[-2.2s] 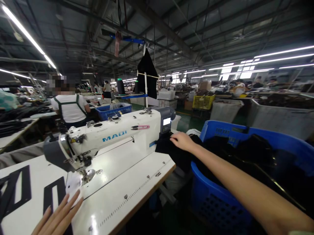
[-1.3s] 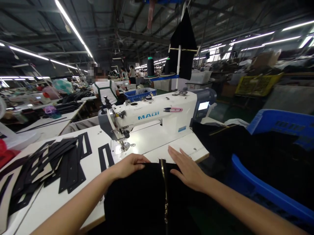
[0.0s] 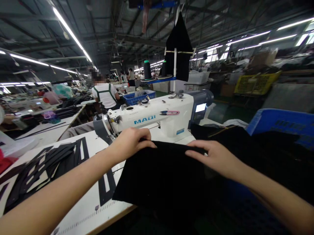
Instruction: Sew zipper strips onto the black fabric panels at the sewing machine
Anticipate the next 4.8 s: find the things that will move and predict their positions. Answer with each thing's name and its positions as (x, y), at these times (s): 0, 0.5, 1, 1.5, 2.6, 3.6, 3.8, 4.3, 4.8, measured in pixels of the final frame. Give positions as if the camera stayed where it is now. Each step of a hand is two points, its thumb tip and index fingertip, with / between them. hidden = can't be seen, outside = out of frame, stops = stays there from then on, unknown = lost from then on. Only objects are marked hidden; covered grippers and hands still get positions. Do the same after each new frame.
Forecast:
black fabric panel with gold zipper: (162, 178) (181, 146) (162, 155) (159, 151) (160, 162) (155, 168) (155, 169) (153, 167) (156, 170)
left hand: (155, 146)/(150, 144) (138, 153)/(143, 150) (155, 181)/(142, 157) (153, 174)/(141, 156) (142, 187)/(133, 156) (138, 193)/(132, 157) stops
right hand: (184, 151)/(180, 150) (202, 187)/(182, 173) (197, 158)/(197, 163) (172, 167)/(169, 165) (161, 138)/(165, 144) (163, 145)/(167, 141) (169, 147)/(168, 146) (160, 161)/(163, 147) (148, 148)/(150, 138)

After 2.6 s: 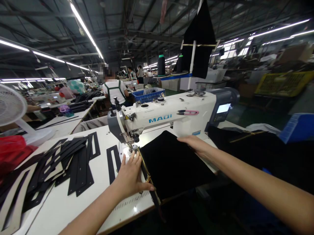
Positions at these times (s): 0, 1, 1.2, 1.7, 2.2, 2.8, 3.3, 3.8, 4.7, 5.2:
black fabric panel with gold zipper: (174, 164) (169, 171) (169, 172) (166, 170) (170, 173) (170, 177) (172, 173) (166, 167) (170, 178) (167, 175)
black slotted zipper frame strip: (115, 166) (115, 166) (115, 166) (115, 166) (115, 166) (115, 166) (115, 166) (118, 191) (145, 192) (142, 187)
left hand: (155, 190)/(145, 155) (152, 197)/(144, 156) (152, 196)/(144, 155) (150, 196)/(143, 156) (150, 197)/(142, 155) (140, 192)/(149, 181) (139, 212)/(147, 192) (119, 220)/(121, 188) (126, 173)/(135, 164) (129, 170)/(138, 163)
right hand: (176, 139)/(180, 145) (177, 146)/(182, 142) (184, 149)/(183, 148) (174, 164)/(177, 148) (161, 148)/(162, 137) (147, 161)/(146, 150) (146, 161)/(146, 150) (138, 168)/(134, 156) (140, 180)/(134, 165) (141, 173)/(134, 161)

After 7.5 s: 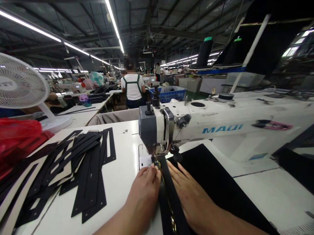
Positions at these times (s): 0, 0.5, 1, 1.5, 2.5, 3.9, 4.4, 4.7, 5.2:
black fabric panel with gold zipper: (211, 189) (212, 195) (212, 191) (215, 195) (208, 181) (200, 165) (203, 172) (201, 166) (198, 163)
black slotted zipper frame strip: (169, 199) (169, 205) (169, 204) (168, 203) (165, 178) (161, 167) (162, 170) (162, 168) (161, 165)
left hand: (158, 179)/(167, 174) (158, 180)/(167, 175) (155, 177)/(165, 174) (156, 190)/(167, 181) (156, 181)/(164, 177) (166, 201)/(169, 203) (156, 195)/(166, 189) (158, 189)/(166, 185) (159, 188)/(165, 185)
right hand: (168, 192)/(156, 173) (166, 196)/(156, 173) (168, 189)/(156, 169) outside/(167, 211) (175, 219)/(169, 220) (164, 155)/(164, 160) (174, 200)/(167, 196) (174, 195)/(170, 193) (174, 195)/(167, 190)

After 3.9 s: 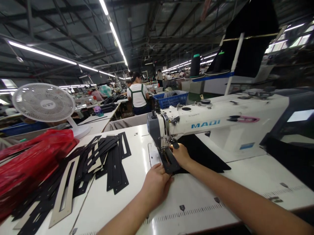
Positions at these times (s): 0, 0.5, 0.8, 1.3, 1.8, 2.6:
black fabric panel with gold zipper: (196, 153) (197, 156) (196, 153) (194, 151) (194, 151) (191, 146)
left hand: (172, 178)/(174, 179) (164, 175)/(171, 170) (165, 171)/(171, 168) (166, 169)/(170, 168) (166, 167)/(170, 166) (162, 157)/(164, 160)
right hand: (169, 149)/(169, 153) (177, 176)/(172, 175) (177, 174)/(174, 174) (177, 174)/(172, 172) (176, 167)/(167, 162) (170, 156)/(165, 156)

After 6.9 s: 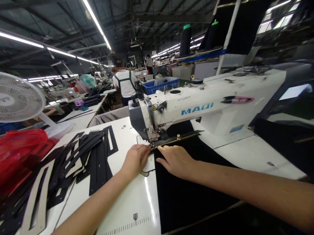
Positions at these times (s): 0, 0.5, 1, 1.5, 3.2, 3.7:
black fabric panel with gold zipper: (199, 186) (196, 176) (191, 177) (193, 176) (200, 151) (198, 169)
black slotted zipper frame strip: (176, 140) (177, 137) (175, 138) (176, 136) (165, 147) (162, 173)
left hand: (149, 151)/(152, 151) (151, 154)/(153, 155) (153, 151)/(153, 154) (153, 150)/(153, 152) (160, 150)/(153, 152) (159, 187)/(164, 183)
right hand: (159, 161)/(160, 157) (159, 154)/(156, 152) (160, 149)/(155, 149) (160, 148)/(155, 149) (171, 196)/(173, 191) unknown

